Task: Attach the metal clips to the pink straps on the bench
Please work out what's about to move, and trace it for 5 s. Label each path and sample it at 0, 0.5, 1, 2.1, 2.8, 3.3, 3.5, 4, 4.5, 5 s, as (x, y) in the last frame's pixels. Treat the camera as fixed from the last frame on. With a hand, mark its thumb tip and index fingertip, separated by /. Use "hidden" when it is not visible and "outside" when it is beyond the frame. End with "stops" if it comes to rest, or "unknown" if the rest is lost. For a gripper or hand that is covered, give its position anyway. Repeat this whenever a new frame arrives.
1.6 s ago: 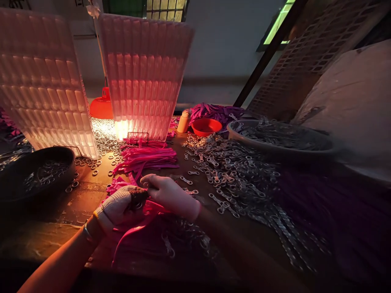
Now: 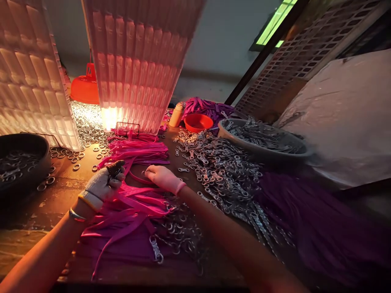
bunch of metal rings: (114, 171) (139, 165) hidden hidden (124, 219) (125, 197) (117, 185) (136, 194) (134, 196) (131, 198)
metal swivel clip: (145, 173) (142, 197) (146, 195) hidden hidden (172, 194) (178, 193) hidden hidden hidden
pink strap: (137, 179) (149, 182) hidden (127, 188) (119, 194) (146, 194) (150, 195) (150, 195) hidden hidden
metal swivel clip: (176, 178) (176, 178) (176, 178) (176, 178) (176, 178) (176, 178) (175, 177) (171, 177) (140, 186) (140, 182)
left hand: (119, 168)/(121, 165) (140, 167)/(148, 165) unknown
right hand: (146, 172)/(147, 177) (143, 196)/(144, 200) (146, 201)/(148, 200) (147, 204)/(143, 202) (144, 211)/(141, 209) (166, 202)/(170, 202) (172, 184)/(173, 188) (169, 176)/(167, 176) (142, 189)/(134, 181) (139, 182)/(137, 176)

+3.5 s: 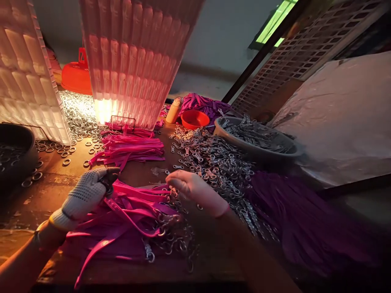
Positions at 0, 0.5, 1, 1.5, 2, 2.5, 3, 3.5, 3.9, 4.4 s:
bunch of metal rings: (108, 183) (128, 192) (126, 194) (123, 196) (125, 187) (125, 179) (118, 177) (116, 180) (114, 182) (112, 186)
metal swivel clip: (169, 174) (165, 174) (132, 184) (131, 181) (135, 179) (132, 169) (136, 175) (142, 183) (142, 192) (132, 200)
pink strap: hidden hidden hidden hidden hidden hidden (129, 149) (122, 176) (131, 183) (125, 195)
left hand: (117, 183)/(123, 177) (133, 185)/(140, 178) unknown
right hand: (166, 182)/(166, 186) (163, 173)/(161, 173) (134, 187)/(126, 178) (131, 180)/(130, 174) (136, 178)/(137, 183) (135, 165)/(135, 172) (138, 152)/(141, 154) (143, 183)/(146, 192) (141, 191)/(151, 204) (130, 204)/(123, 203)

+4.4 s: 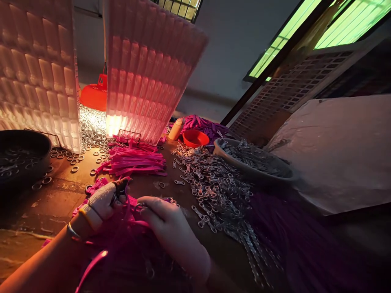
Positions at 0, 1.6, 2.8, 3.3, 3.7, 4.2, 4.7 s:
bunch of metal rings: (119, 194) hidden (160, 185) (160, 206) (154, 189) hidden hidden
metal swivel clip: (140, 208) (169, 212) hidden hidden hidden hidden hidden
pink strap: (131, 203) (138, 207) (139, 200) hidden hidden hidden hidden
metal swivel clip: hidden hidden (171, 184) (171, 207) (164, 197) (160, 201) (167, 197)
right hand: (138, 211)/(131, 210) (157, 230)/(166, 225) (175, 190)/(169, 183) (170, 205)/(169, 213) (165, 200)/(161, 194) (154, 211)/(153, 211) (166, 203)/(162, 196)

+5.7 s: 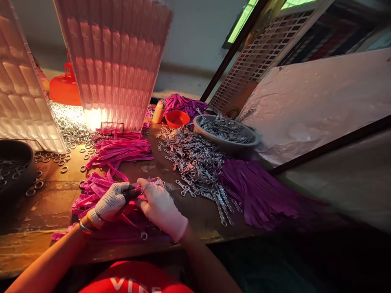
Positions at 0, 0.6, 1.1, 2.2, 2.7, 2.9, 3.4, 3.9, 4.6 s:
bunch of metal rings: (129, 194) (127, 196) (124, 191) hidden (125, 204) (125, 202) (125, 200) (126, 190) (128, 178)
metal swivel clip: (141, 189) (140, 192) (155, 181) hidden hidden hidden hidden hidden hidden
pink strap: (136, 196) (134, 193) (140, 184) hidden hidden hidden hidden hidden hidden
metal swivel clip: hidden hidden (174, 160) (124, 190) (135, 189) (135, 190) (134, 193) (144, 178) (142, 176)
pink strap: hidden hidden hidden hidden hidden hidden hidden (126, 153) (137, 170)
left hand: (139, 191)/(136, 198) (131, 196)/(130, 202) (130, 172)/(139, 178) unknown
right hand: (140, 196)/(138, 181) (135, 203)/(141, 198) (174, 162)/(176, 160) (132, 194)/(124, 188) (138, 191)/(137, 181) (138, 191)/(132, 181) (135, 194)/(137, 202) (145, 180)/(141, 182) (145, 178)/(141, 171)

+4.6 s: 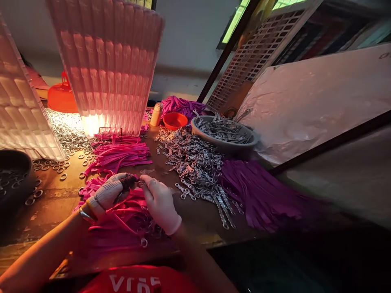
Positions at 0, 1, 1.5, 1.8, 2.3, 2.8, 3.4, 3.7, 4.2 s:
bunch of metal rings: (126, 185) (130, 208) (128, 204) (126, 202) (123, 207) (130, 206) (136, 188) (138, 178) (115, 190)
metal swivel clip: (140, 182) (140, 203) (156, 187) (156, 187) hidden hidden hidden hidden hidden
pink strap: (132, 180) (133, 221) (138, 186) (138, 186) hidden hidden hidden hidden hidden
metal swivel clip: hidden hidden hidden (171, 163) (136, 199) (141, 198) (146, 183) (146, 171) hidden
left hand: (136, 177)/(135, 185) (139, 207)/(137, 214) unknown
right hand: (143, 184)/(139, 177) (140, 208)/(141, 203) (159, 183)/(160, 181) (169, 167)/(166, 169) (139, 201)/(131, 191) (141, 198)/(133, 196) (146, 185)/(143, 189) (147, 168)/(144, 173) (128, 157)/(129, 157)

